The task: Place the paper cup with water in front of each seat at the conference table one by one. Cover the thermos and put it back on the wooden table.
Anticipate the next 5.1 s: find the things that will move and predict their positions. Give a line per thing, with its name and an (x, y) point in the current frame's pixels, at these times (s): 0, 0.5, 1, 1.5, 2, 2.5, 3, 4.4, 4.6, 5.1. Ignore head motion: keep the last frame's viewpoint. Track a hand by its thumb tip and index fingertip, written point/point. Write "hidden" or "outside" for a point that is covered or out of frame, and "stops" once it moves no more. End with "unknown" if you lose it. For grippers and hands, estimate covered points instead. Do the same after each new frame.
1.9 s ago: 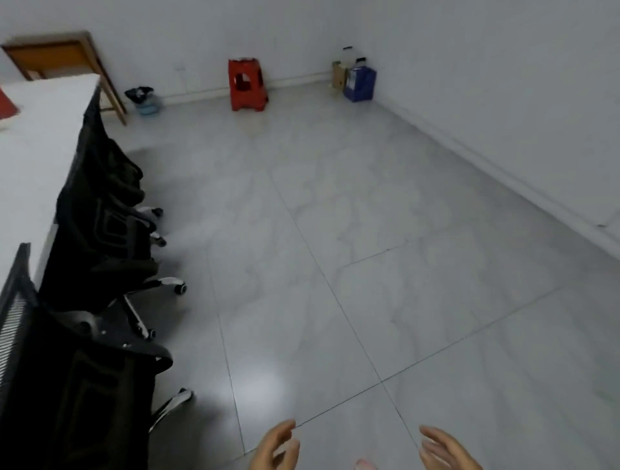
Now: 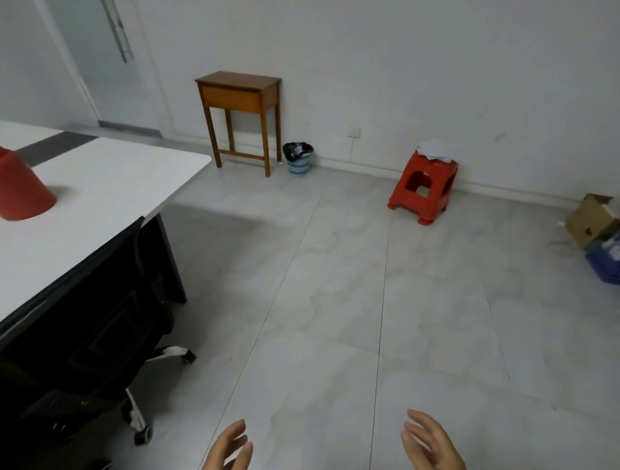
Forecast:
red thermos: (17, 187) (17, 187) (17, 187) (17, 187) (17, 187) (17, 187) (17, 187) (5, 165) (5, 166) (5, 159)
white thermos stopper: hidden hidden (5, 185) (5, 185) (5, 185) (5, 185) (5, 185) outside outside outside

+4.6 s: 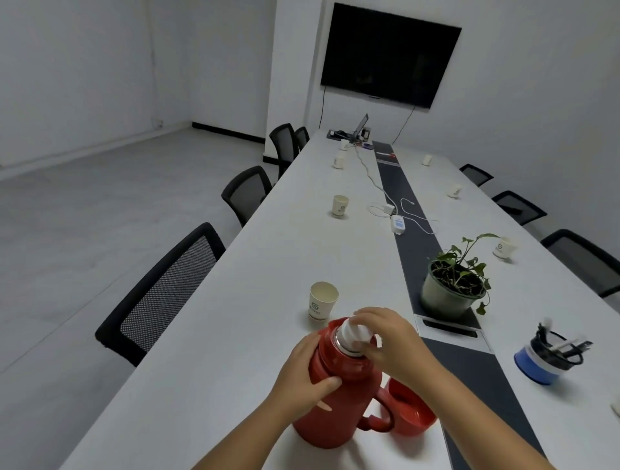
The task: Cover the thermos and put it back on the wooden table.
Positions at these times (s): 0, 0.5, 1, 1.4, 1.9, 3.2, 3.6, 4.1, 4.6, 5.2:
red thermos: (339, 387) (339, 386) (341, 389) (347, 384) (349, 385) (337, 467) (339, 469) outside outside outside
white thermos stopper: (355, 333) (352, 335) (350, 336) (348, 334) (345, 338) (353, 412) (356, 417) hidden hidden hidden
red cup-shaped thermos lid: (409, 408) (409, 408) (409, 408) (409, 408) (408, 407) outside (409, 395) (348, 415) (341, 424) (349, 422)
left hand: (340, 380)/(330, 329) (341, 381)/(336, 330) (336, 378)/(333, 334) (387, 440)/(390, 425) (365, 419)/(371, 430) outside outside outside outside outside
right hand: (355, 341)/(349, 320) (347, 332)/(342, 320) (349, 339)/(345, 324) (451, 414)/(445, 401) (428, 422)/(425, 418) (445, 451)/(442, 445) (410, 390)/(424, 354) (345, 448)/(338, 386) (343, 465)/(300, 388) (310, 427)/(341, 375)

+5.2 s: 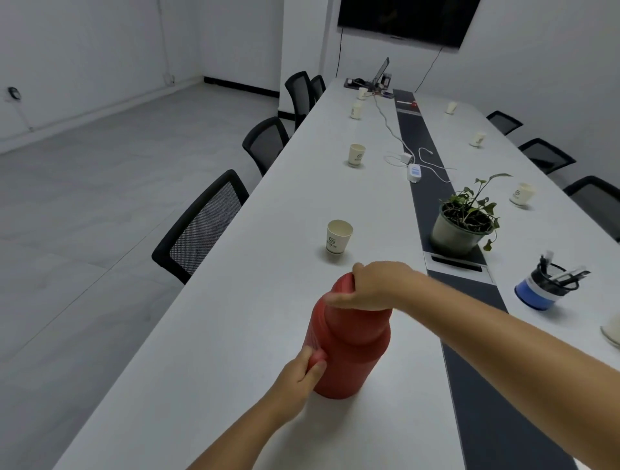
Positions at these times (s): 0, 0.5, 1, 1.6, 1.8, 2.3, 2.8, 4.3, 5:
red thermos: (348, 347) (348, 348) (349, 350) (348, 351) (347, 350) (340, 341) (366, 353) hidden hidden
red cup-shaped thermos lid: (357, 306) (355, 309) (358, 307) (359, 309) (353, 313) (332, 319) (362, 326) hidden hidden
left hand: (322, 360)/(320, 369) (321, 358)/(318, 369) (322, 358)/(317, 371) (329, 372)/(315, 380) (317, 376)/(315, 381) (295, 373)/(307, 363) (309, 387)/(324, 379) unknown
right hand: (328, 305)/(352, 277) (352, 324)/(342, 276) (345, 325)/(332, 280) (362, 298)/(354, 278) (395, 318)/(378, 316) (354, 366)/(355, 310) (380, 407)/(385, 318) unknown

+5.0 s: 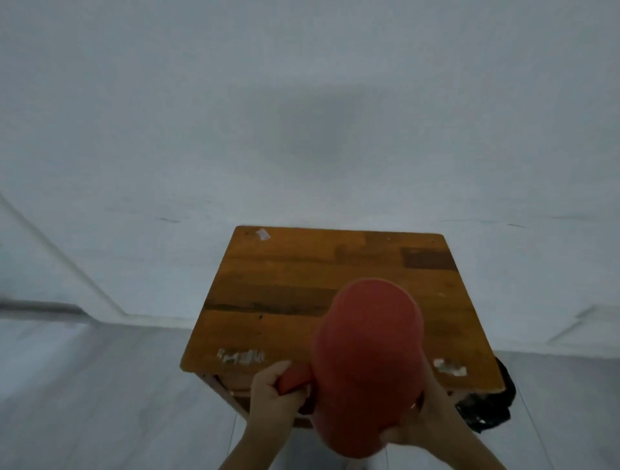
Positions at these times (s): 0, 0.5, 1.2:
red thermos: (364, 383) (349, 234) (351, 215)
red cup-shaped thermos lid: (375, 322) (353, 201) (357, 198)
left hand: (307, 385)/(312, 385) (315, 244)/(315, 239) (318, 223)/(325, 219)

